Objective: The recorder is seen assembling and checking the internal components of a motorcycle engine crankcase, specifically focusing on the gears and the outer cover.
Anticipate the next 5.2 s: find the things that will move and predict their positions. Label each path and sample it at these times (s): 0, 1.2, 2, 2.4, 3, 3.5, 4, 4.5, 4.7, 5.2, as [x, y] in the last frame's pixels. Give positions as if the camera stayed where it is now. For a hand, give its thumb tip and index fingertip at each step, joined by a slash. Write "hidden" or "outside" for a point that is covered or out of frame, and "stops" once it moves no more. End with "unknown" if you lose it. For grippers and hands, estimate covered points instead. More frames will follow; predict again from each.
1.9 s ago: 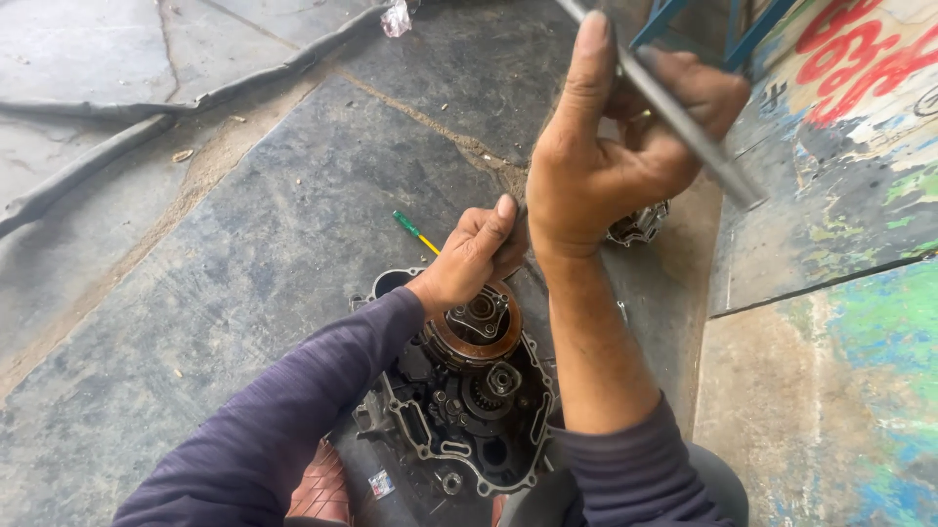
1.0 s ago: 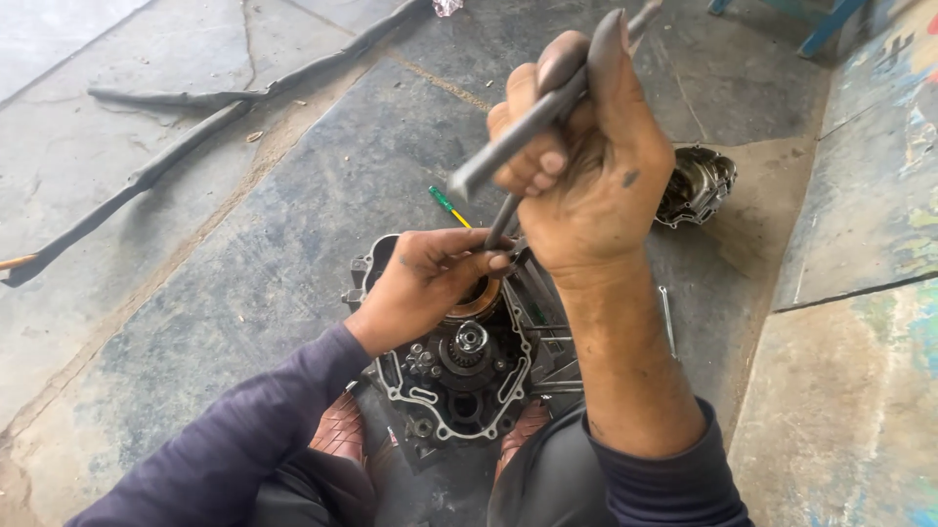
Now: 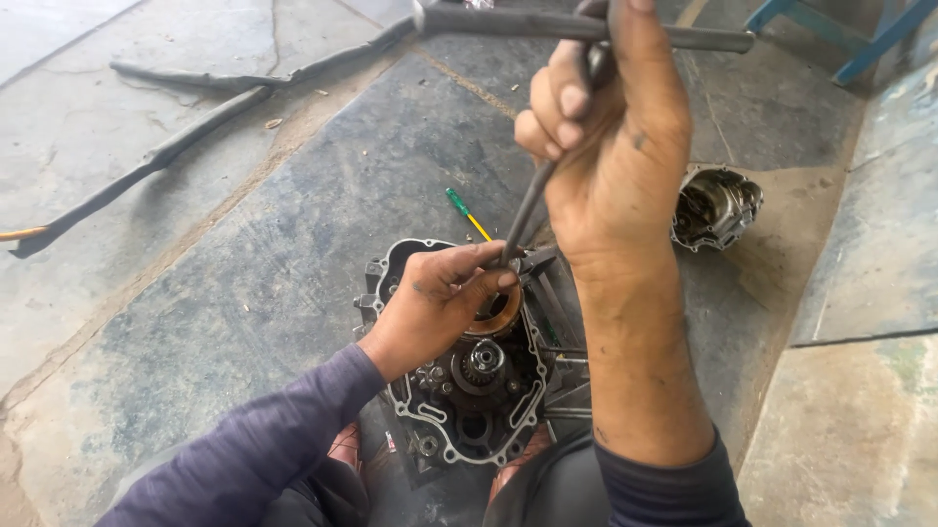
T-handle socket wrench: [550, 161] [561, 208] [548, 199] [553, 204] [580, 191] [556, 202] [579, 208] [553, 191] [533, 201] [501, 148]
left hand: [505, 282]/[514, 249] [505, 300]/[503, 268] [506, 299]/[512, 272] [506, 298]/[513, 273] [501, 301]/[504, 273] [507, 301]/[508, 283] [506, 307]/[508, 284] [497, 303]/[496, 279] [476, 271]/[479, 247] [470, 268]/[465, 246]
right hand: [648, 24]/[586, 72] [538, 184]/[600, 130] [575, 142]/[585, 117] [643, 151]/[607, 124] [704, 123]/[589, 110] [583, 129]/[634, 93] [713, 125]/[601, 93] [634, 100]/[515, 74] [604, 98]/[521, 112] [498, 139]/[474, 89]

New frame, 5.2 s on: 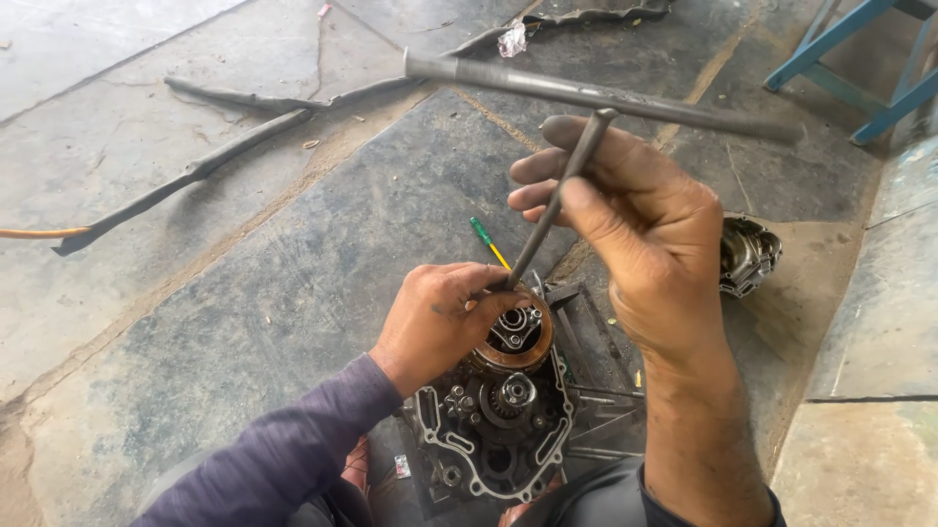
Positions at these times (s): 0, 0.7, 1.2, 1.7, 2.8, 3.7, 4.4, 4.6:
T-handle socket wrench: [564, 190] [573, 208] [540, 193] [549, 204] [553, 200] [570, 207] [567, 213] [564, 232]
left hand: [519, 299]/[515, 279] [528, 299]/[510, 269] [527, 294]/[507, 259] [520, 293]/[506, 261] [521, 292]/[513, 264] [517, 306]/[515, 284] [515, 318]/[517, 290] [516, 317]/[515, 294]
right hand: [572, 183]/[553, 137] [534, 188]/[548, 177] [516, 204]/[532, 179] [528, 215]/[534, 188] [532, 228]/[527, 195] [655, 165]/[630, 120] [610, 126]/[638, 118] [632, 144]/[648, 159]

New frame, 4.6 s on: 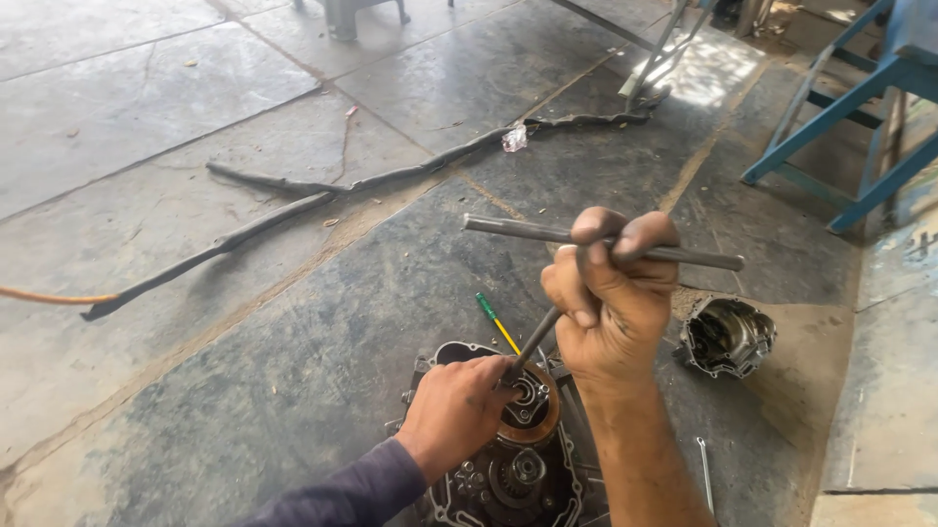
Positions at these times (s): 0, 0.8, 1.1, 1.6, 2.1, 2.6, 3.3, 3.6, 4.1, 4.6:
T-handle socket wrench: [554, 315] [561, 292] [592, 286] [593, 306] [591, 285] [584, 289] [584, 286] [575, 293] [566, 291] [576, 280]
left hand: [513, 391]/[511, 369] [543, 378]/[532, 364] [546, 381]/[529, 364] [536, 379]/[534, 360] [538, 377]/[539, 351] [551, 382]/[530, 362] [542, 369]/[545, 350] [552, 371]/[539, 338] [556, 372]/[541, 330] [552, 370]/[544, 325]
right hand: [605, 250]/[617, 261] [582, 254]/[560, 236] [615, 264]/[598, 243] [585, 273]/[583, 262] [579, 264]/[600, 265] [573, 273]/[579, 264] [566, 276]/[572, 262] stops

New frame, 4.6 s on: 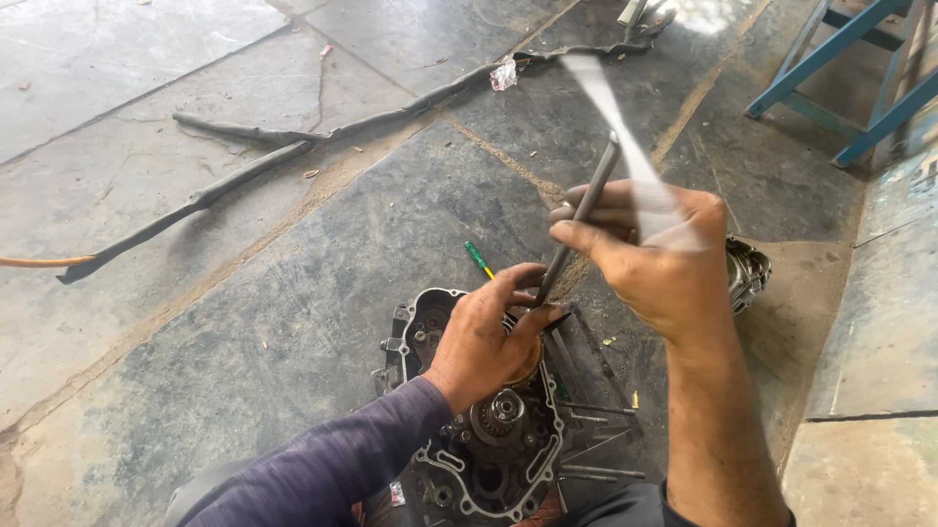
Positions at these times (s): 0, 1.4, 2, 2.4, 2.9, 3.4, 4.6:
T-handle socket wrench: [579, 217] [600, 215] [602, 229] [590, 246] [640, 275] outside outside
left hand: [553, 313]/[544, 267] [521, 397]/[509, 287] [508, 375]/[511, 299] [499, 377]/[514, 313] [484, 361]/[474, 275] [364, 269]/[349, 226] [229, 342]/[208, 334]
right hand: [566, 219]/[572, 198] [720, 174]/[618, 122] [641, 120]/[663, 126] [638, 131]/[672, 140] [792, 154]/[738, 167] outside outside

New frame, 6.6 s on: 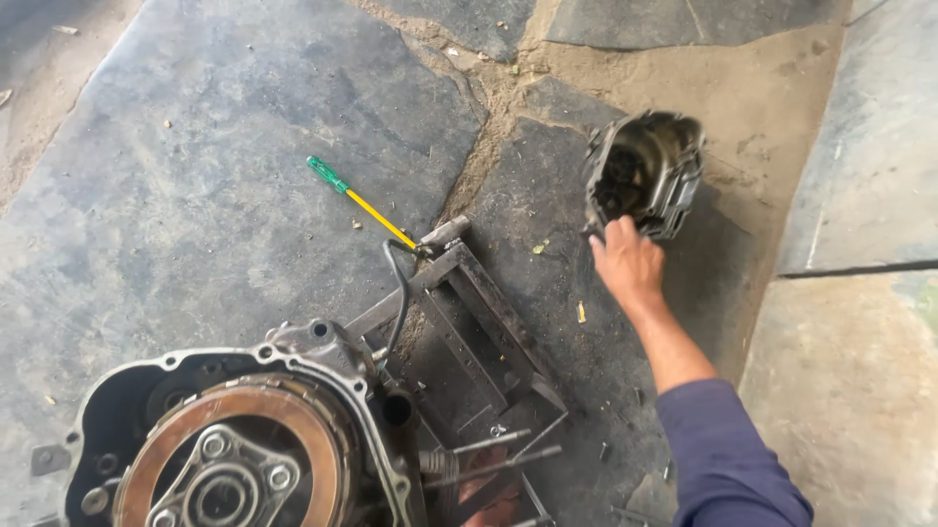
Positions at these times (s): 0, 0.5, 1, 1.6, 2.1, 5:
metal crankcase cover: [645, 176] [612, 292] [626, 346] hidden hidden hidden
right hand: [594, 245]/[618, 240] [575, 358]/[598, 347] [655, 351]/[678, 329] unknown

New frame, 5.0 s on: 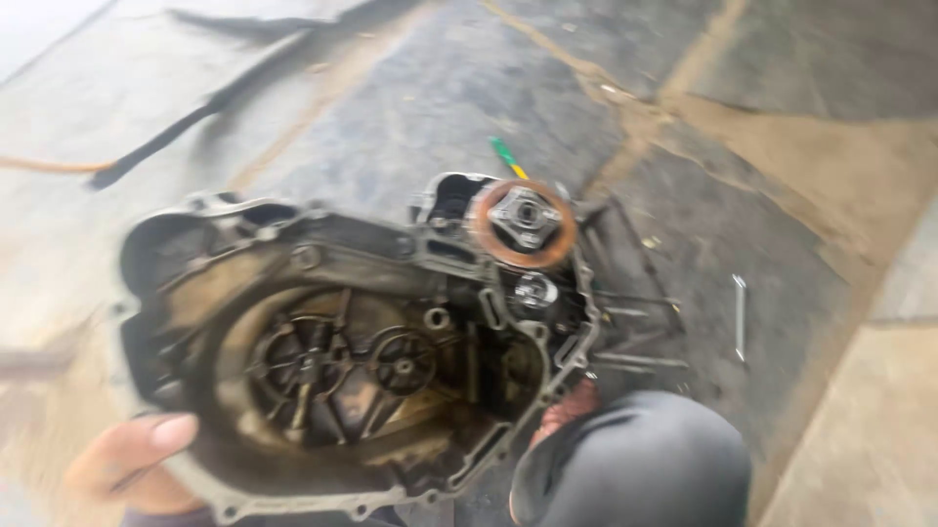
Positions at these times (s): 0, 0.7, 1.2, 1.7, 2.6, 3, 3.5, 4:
metal crankcase cover: hidden [320, 383] [236, 426] [110, 487] [186, 446] [207, 434] [181, 442] [185, 444]
small round metal pin: hidden hidden hidden hidden [49, 519] [103, 494] [92, 487] [118, 480]
right hand: [595, 473]/[596, 471] [870, 363]/[865, 356] [188, 508]/[149, 506] [72, 508]/[25, 504] [66, 510]/[42, 492] [107, 484]/[110, 469] [93, 483]/[92, 466] [128, 473]/[124, 459]

